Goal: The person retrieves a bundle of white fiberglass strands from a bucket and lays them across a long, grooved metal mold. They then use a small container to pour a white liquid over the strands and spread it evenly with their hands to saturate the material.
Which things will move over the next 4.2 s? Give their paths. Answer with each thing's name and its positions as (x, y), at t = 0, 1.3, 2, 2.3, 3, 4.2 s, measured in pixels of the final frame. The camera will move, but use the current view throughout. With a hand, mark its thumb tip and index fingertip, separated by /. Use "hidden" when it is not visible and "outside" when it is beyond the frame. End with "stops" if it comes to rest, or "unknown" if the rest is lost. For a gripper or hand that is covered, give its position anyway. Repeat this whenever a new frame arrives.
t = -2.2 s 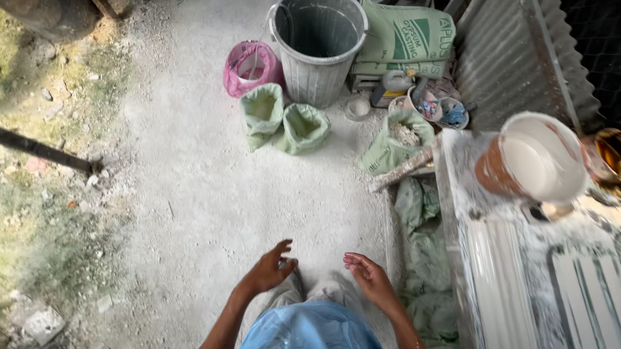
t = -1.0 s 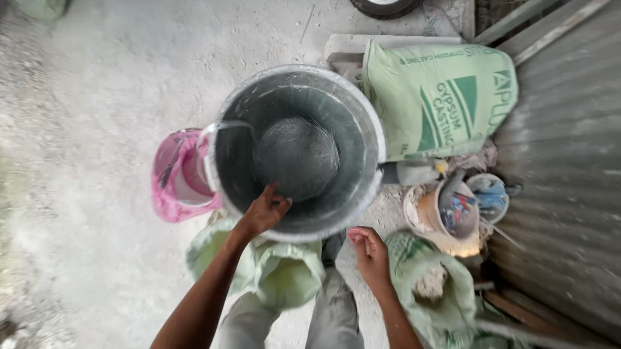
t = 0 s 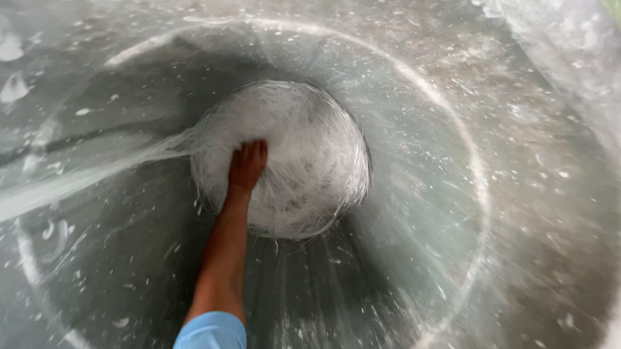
bundle of white fiberglass strands: (267, 155) hidden hidden hidden hidden outside

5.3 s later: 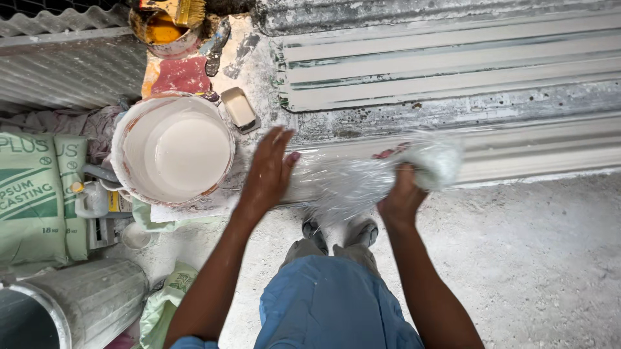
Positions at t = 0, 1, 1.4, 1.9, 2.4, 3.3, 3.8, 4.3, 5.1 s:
bundle of white fiberglass strands: (398, 173) (405, 179) (457, 153) (397, 181) (513, 132) (434, 154) (511, 126) (593, 96) (566, 137)
left hand: (287, 159)/(286, 141) (271, 185)/(265, 167) (269, 192)/(270, 189) (275, 192)/(270, 177) (259, 186)/(249, 179) (362, 198)/(359, 187) (402, 179)/(390, 169) (386, 179)/(367, 171) (455, 184)/(455, 188)
right hand: (405, 158)/(399, 154) (394, 171)/(400, 162) (457, 149)/(458, 149) (400, 168)/(398, 162) (511, 129)/(510, 130) (469, 131)/(468, 131) (535, 102)/(526, 99) (594, 86)/(589, 81) (606, 122)/(595, 124)

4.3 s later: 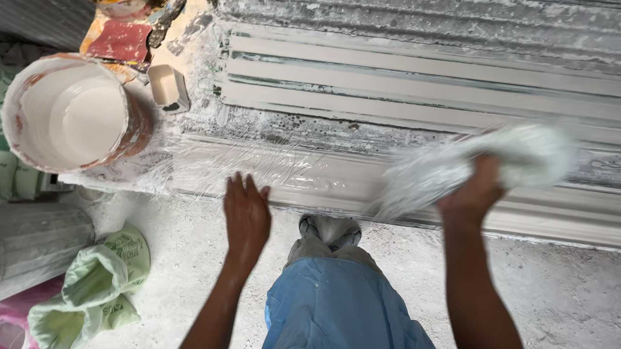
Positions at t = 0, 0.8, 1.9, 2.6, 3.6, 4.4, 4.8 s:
bundle of white fiberglass strands: (485, 157) (458, 192) (581, 184) outside outside outside outside
left hand: (271, 189)/(256, 177) (341, 212)/(346, 216) (440, 221)/(442, 218) (474, 218)/(471, 219) (521, 241)/(522, 236) (548, 228)/(528, 216) (604, 236)/(598, 230)
right hand: (487, 146)/(486, 140) (500, 188)/(497, 186) (578, 180)/(575, 179) outside outside outside outside

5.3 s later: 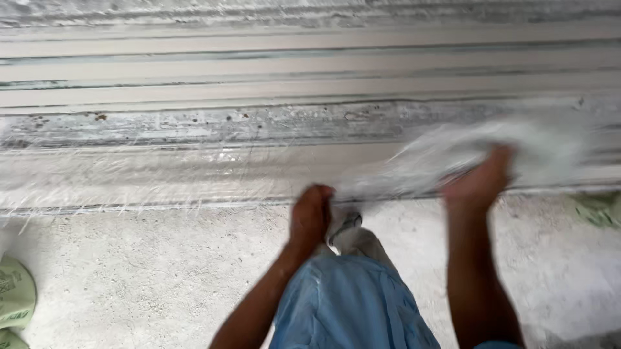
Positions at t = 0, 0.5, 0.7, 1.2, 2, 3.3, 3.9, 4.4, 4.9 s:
bundle of white fiberglass strands: (485, 150) (485, 161) (590, 140) outside (557, 164) outside outside outside outside
left hand: (324, 193)/(328, 190) (359, 203)/(365, 199) (331, 186)/(317, 182) (379, 186)/(367, 185) (487, 193)/(473, 198) (606, 189)/(600, 194) (585, 185)/(579, 187) outside/(615, 201) (615, 198)/(609, 171)
right hand: (491, 146)/(482, 146) (461, 158)/(478, 149) (578, 145)/(563, 147) outside (549, 159)/(546, 154) outside outside outside outside

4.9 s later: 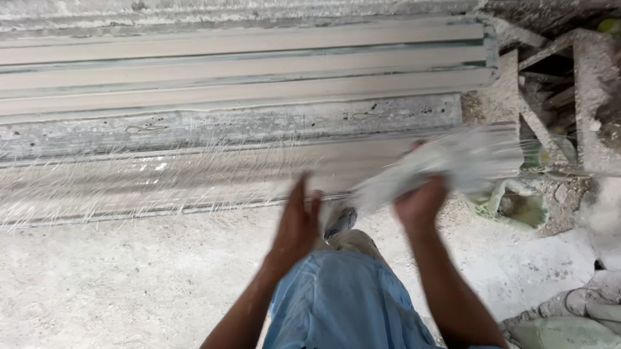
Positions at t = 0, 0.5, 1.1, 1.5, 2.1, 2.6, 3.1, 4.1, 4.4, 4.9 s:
bundle of white fiberglass strands: (437, 163) (513, 160) (578, 132) outside outside outside outside outside outside outside
left hand: (315, 210)/(310, 184) (318, 197)/(308, 183) (358, 191)/(346, 183) (390, 187)/(390, 185) (448, 176)/(447, 182) (425, 173)/(420, 181) (384, 176)/(379, 185) (385, 178)/(378, 179) (482, 170)/(467, 149) (479, 164)/(471, 171)
right hand: (454, 156)/(446, 138) (531, 153)/(512, 133) (568, 123)/(549, 112) outside/(616, 72) (596, 109)/(592, 105) outside outside outside outside outside

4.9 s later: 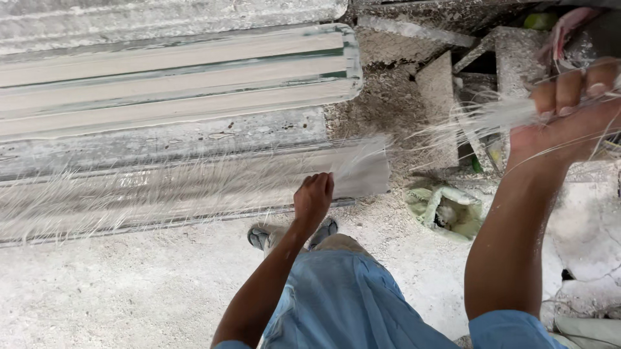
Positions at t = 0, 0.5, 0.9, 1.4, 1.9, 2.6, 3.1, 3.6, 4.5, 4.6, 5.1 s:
bundle of white fiberglass strands: (543, 105) (513, 135) (461, 130) (583, 171) outside (513, 176) (593, 171) (428, 151) (416, 74) (415, 64) (149, 195)
left hand: (329, 177)/(324, 185) (290, 179)/(282, 179) (328, 181)/(332, 183) (377, 163)/(370, 143) (354, 180)/(348, 182) (379, 180)/(380, 182) (358, 161)/(350, 167) (365, 167)/(366, 165) (217, 193)/(216, 200) (207, 192)/(207, 200) (120, 217)/(131, 197)
right hand: outside/(586, 112) (516, 119)/(503, 101) (458, 116)/(437, 105) (584, 163)/(568, 138) outside (507, 163)/(494, 144) (590, 167)/(567, 139) (425, 143)/(416, 127) unknown

